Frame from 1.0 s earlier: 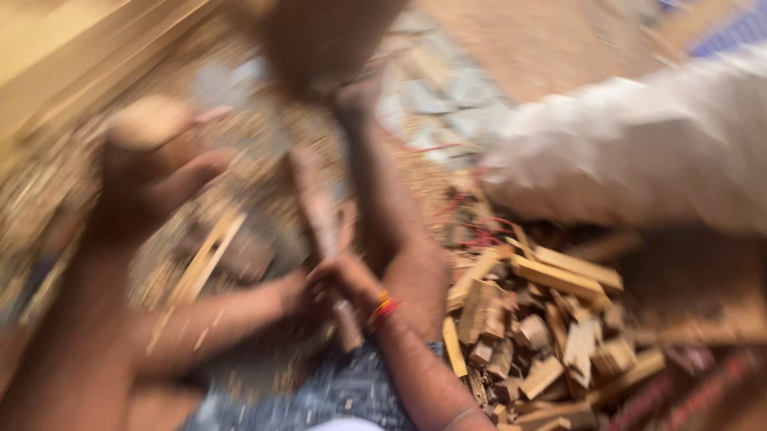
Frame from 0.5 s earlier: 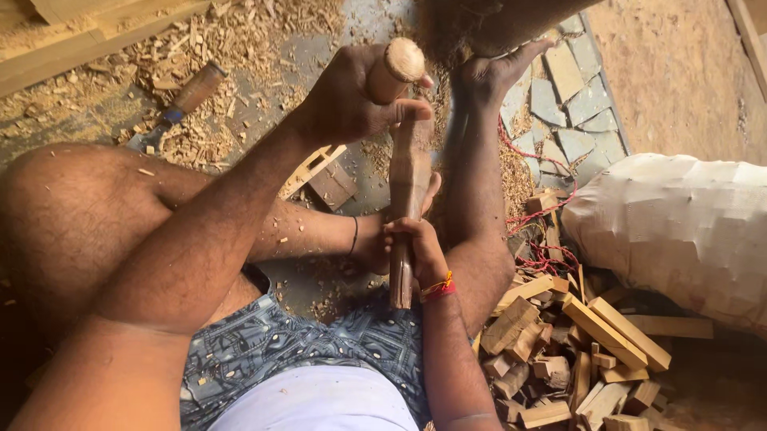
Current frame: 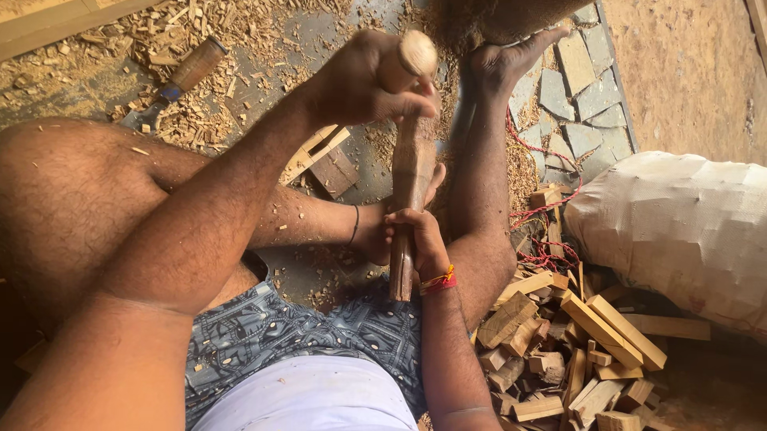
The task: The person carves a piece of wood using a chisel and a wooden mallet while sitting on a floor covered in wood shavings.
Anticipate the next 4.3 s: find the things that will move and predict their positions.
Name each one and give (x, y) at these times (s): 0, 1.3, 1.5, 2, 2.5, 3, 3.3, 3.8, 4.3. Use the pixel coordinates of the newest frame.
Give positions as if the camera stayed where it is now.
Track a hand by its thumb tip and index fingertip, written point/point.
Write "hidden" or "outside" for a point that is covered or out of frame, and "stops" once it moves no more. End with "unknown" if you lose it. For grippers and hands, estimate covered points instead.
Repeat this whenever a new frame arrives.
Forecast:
wooden mallet: (410, 192) (474, 118) (612, 116) (475, 100) (688, 222) (723, 225) (495, 95) (483, 111) (472, 125)
chisel with round wooden handle: (407, 65) (401, 96) (399, 101) (406, 104) (412, 106) (412, 111) (406, 110) (406, 110) (377, 133)
left hand: (431, 121)/(426, 97) (421, 143)/(418, 108) (417, 148)/(417, 115) (420, 147)/(420, 119) (421, 147)/(426, 120) (417, 152)/(417, 133) (416, 147)/(411, 126) (416, 147)/(412, 130) (406, 156)/(394, 138)
right hand: (395, 213)/(390, 214) (524, 204)/(546, 184) (569, 218)/(589, 194) (518, 198)/(550, 176) (616, 209)/(639, 182) (724, 232)/(739, 198) (513, 203)/(540, 175) (523, 204)/(554, 171) (472, 217)/(501, 188)

